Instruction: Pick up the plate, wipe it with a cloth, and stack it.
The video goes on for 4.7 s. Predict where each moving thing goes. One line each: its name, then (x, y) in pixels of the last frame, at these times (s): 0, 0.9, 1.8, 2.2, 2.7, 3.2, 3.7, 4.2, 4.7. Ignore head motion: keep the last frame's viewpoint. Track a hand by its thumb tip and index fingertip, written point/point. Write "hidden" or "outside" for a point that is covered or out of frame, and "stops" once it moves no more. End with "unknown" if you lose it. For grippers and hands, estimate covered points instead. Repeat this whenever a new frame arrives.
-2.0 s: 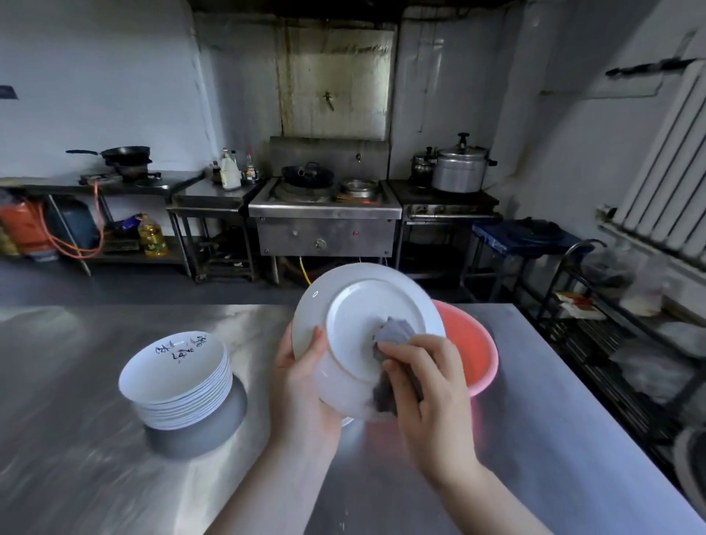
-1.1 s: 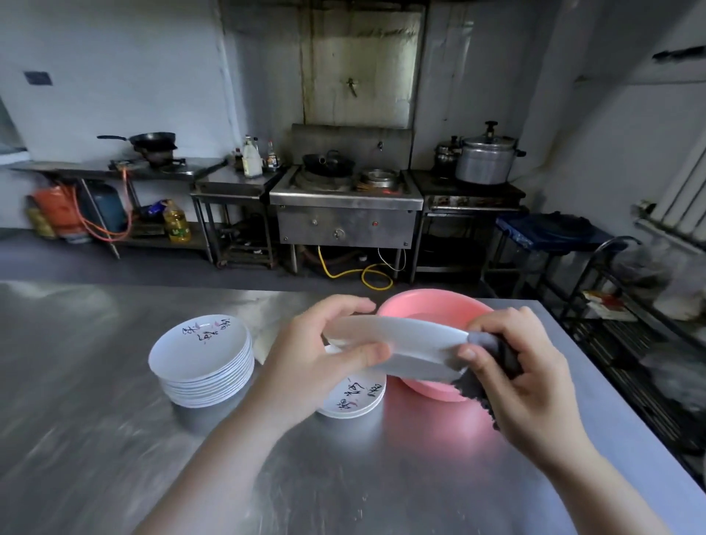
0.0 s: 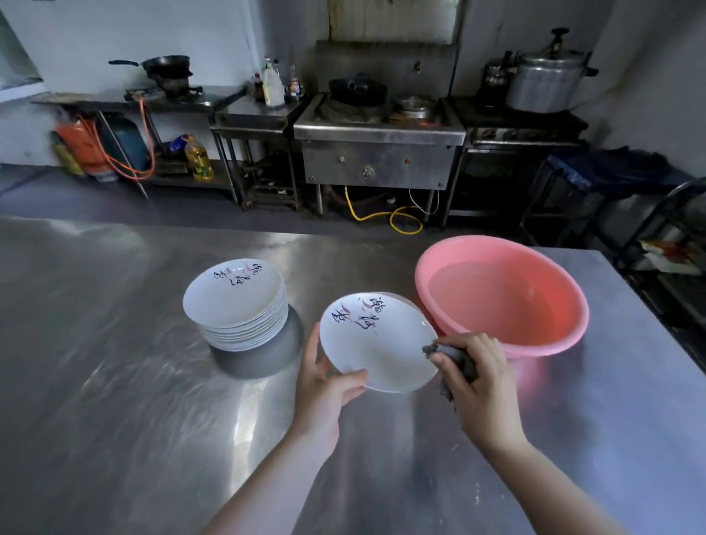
grey cleaning cloth: (452, 362) (418, 350) (374, 347) (267, 318) (269, 325) (288, 335) (485, 435) outside (532, 533)
white plate with calligraphy: (378, 342) (378, 324) (383, 327) stops
white plate with calligraphy: (233, 292) (233, 292) (233, 292) (233, 292) (235, 293) (221, 291) (375, 408) outside outside
left hand: (369, 379)/(342, 319) (372, 369)/(354, 308) (278, 353)/(276, 331) (198, 308)/(181, 302) (208, 316)/(188, 308) (191, 311)/(173, 295) (328, 424)/(316, 396) outside/(454, 534) outside/(472, 523)
right hand: (432, 354)/(432, 349) (404, 346)/(404, 340) (361, 345)/(362, 335) (252, 316)/(253, 310) (257, 325)/(259, 316) (276, 331)/(275, 320) (472, 417)/(471, 412) outside outside

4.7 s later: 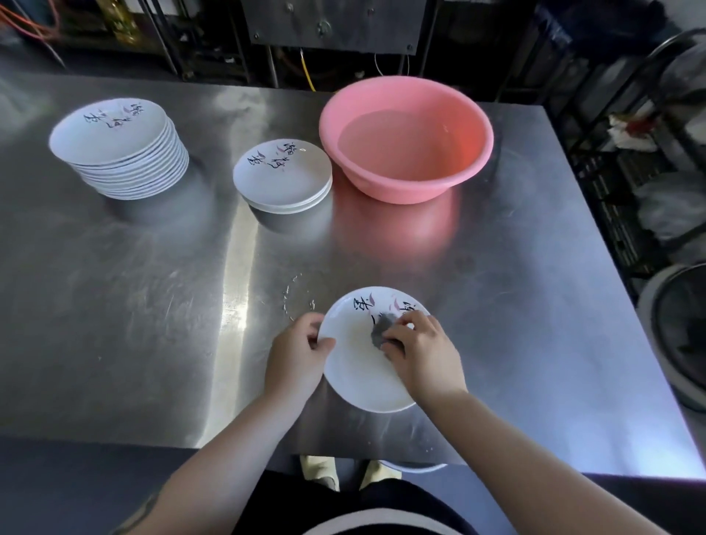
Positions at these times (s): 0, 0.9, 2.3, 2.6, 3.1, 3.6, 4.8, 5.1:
grey cleaning cloth: (384, 330) (375, 299) (386, 306) (395, 302) (398, 302) (399, 295) (372, 344) (400, 331)
white plate with calligraphy: (375, 349) (372, 353) (394, 354) (392, 353) (398, 352) (390, 331) (375, 316) (376, 316)
left hand: (329, 342)/(331, 323) (355, 295)/(355, 284) (352, 341)/(343, 328) (341, 335)/(337, 326) (341, 340)/(338, 333) (345, 307)/(337, 310) (327, 318)/(322, 323) (323, 332)/(316, 312)
right hand: (388, 338)/(384, 335) (382, 306)/(371, 301) (394, 312)/(384, 311) (395, 306)/(394, 305) (404, 302)/(397, 300) (408, 298)/(398, 290) (377, 347)/(367, 341) (407, 336)/(398, 328)

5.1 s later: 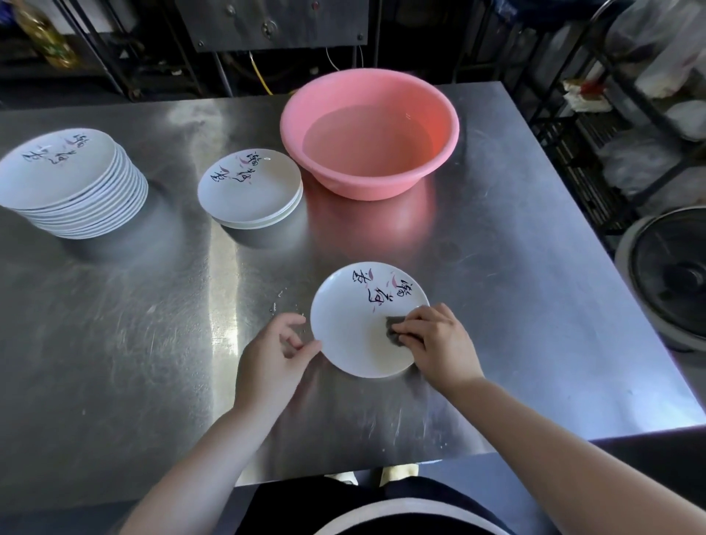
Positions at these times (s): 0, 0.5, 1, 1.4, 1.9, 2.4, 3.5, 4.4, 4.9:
grey cleaning cloth: (396, 330) (397, 331) (431, 300) (421, 293) (426, 239) (397, 230) (441, 77) outside outside
white plate with calligraphy: (370, 319) (371, 320) (371, 309) (366, 313) (351, 297) (354, 285) (347, 203) (279, 70) (256, 76)
left hand: (319, 344)/(308, 326) (350, 376)/(355, 352) (351, 281)/(350, 286) (337, 320)/(349, 286) (327, 305)/(303, 257) (336, 286)/(312, 233) (307, 201)/(260, 105) (191, 36)/outside outside
right hand: (404, 334)/(394, 328) (404, 336)/(397, 328) (415, 272)/(406, 274) (409, 271)/(401, 272) (416, 235)/(413, 212) (407, 249)/(394, 227) (426, 63)/(406, 24) (289, 44)/outside outside

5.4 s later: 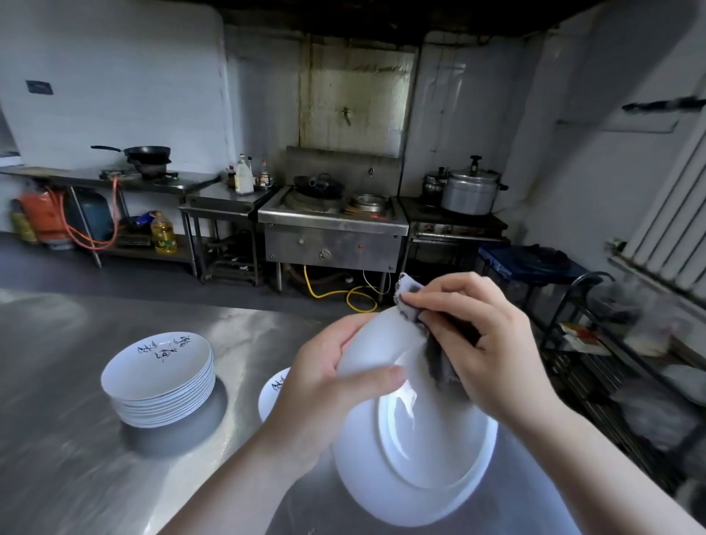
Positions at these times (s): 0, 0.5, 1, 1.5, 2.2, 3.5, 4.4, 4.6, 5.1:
grey cleaning cloth: (432, 331) (401, 342) (458, 332) (425, 329) (462, 331) (401, 467) (340, 422) (341, 424) (325, 424)
white plate with calligraphy: (414, 415) (411, 424) (388, 348) (389, 331) (385, 385) (365, 418) (282, 409) (288, 403) (300, 399)
left hand: (402, 379)/(405, 325) (400, 381)/(409, 332) (363, 333)/(358, 284) (360, 324)/(348, 295) (353, 387)/(350, 338) (348, 428)/(324, 388) (263, 436)/(245, 391) (275, 424)/(257, 383) (286, 444)/(272, 385)
right hand: (422, 313)/(403, 299) (405, 332)/(377, 330) (460, 325)/(449, 298) (433, 337)/(417, 314) (468, 344)/(455, 311) (394, 449)/(390, 444) (336, 415)/(330, 400) (339, 415)/(332, 400) (324, 421)/(318, 404)

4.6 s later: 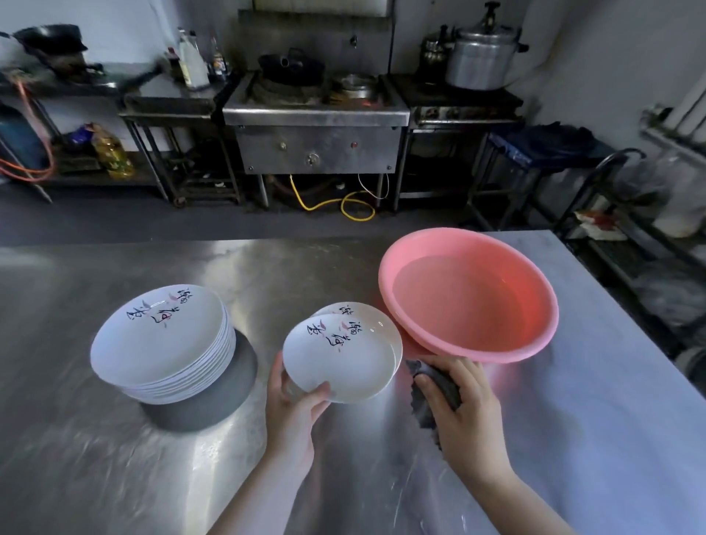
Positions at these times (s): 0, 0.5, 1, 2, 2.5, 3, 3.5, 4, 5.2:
grey cleaning cloth: (431, 393) (408, 392) (393, 398) (242, 403) (314, 432) outside outside outside outside
white plate with calligraphy: (339, 357) (348, 348) stops
white plate with calligraphy: (158, 335) (158, 335) (158, 335) (169, 331) (184, 351) (439, 491) outside outside outside
left hand: (332, 388)/(298, 343) (347, 406)/(314, 338) (347, 395)/(295, 344) (126, 364)/(96, 367) (136, 389)/(96, 386) (399, 534)/(369, 521) outside outside outside
right hand: (422, 378)/(415, 365) (401, 385)/(396, 371) (384, 387)/(377, 374) (238, 396)/(214, 389) (309, 413)/(295, 402) (580, 507)/(593, 515) outside outside outside

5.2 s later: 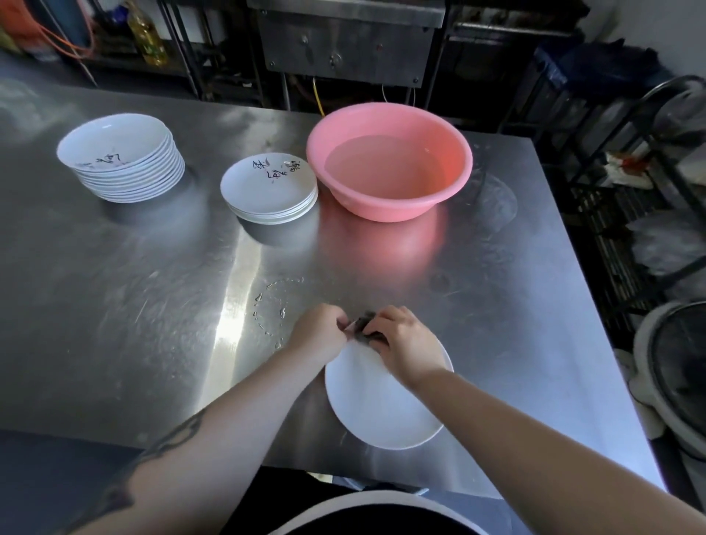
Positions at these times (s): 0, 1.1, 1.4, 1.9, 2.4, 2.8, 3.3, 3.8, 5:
grey cleaning cloth: (365, 328) (379, 302) (375, 299) (379, 296) (388, 293) (380, 292) (374, 289) (391, 353) (426, 301)
white plate with calligraphy: (388, 385) (383, 351) (373, 347) (379, 347) (381, 340) (380, 337) (385, 334) (380, 327) (374, 322)
left hand: (355, 329)/(349, 331) (332, 334)/(322, 328) (337, 306)/(328, 309) (335, 318)/(328, 318) (329, 323)/(324, 320) (338, 310)/(327, 310) (343, 306)/(329, 309) (330, 317)/(321, 324) (370, 302)/(357, 315)
right hand: (367, 335)/(363, 331) (387, 308)/(381, 310) (378, 306)/(375, 306) (383, 303)/(378, 304) (394, 299)/(387, 299) (388, 296)/(379, 298) (383, 294)/(374, 293) (392, 358)/(389, 356) (406, 323)/(413, 306)

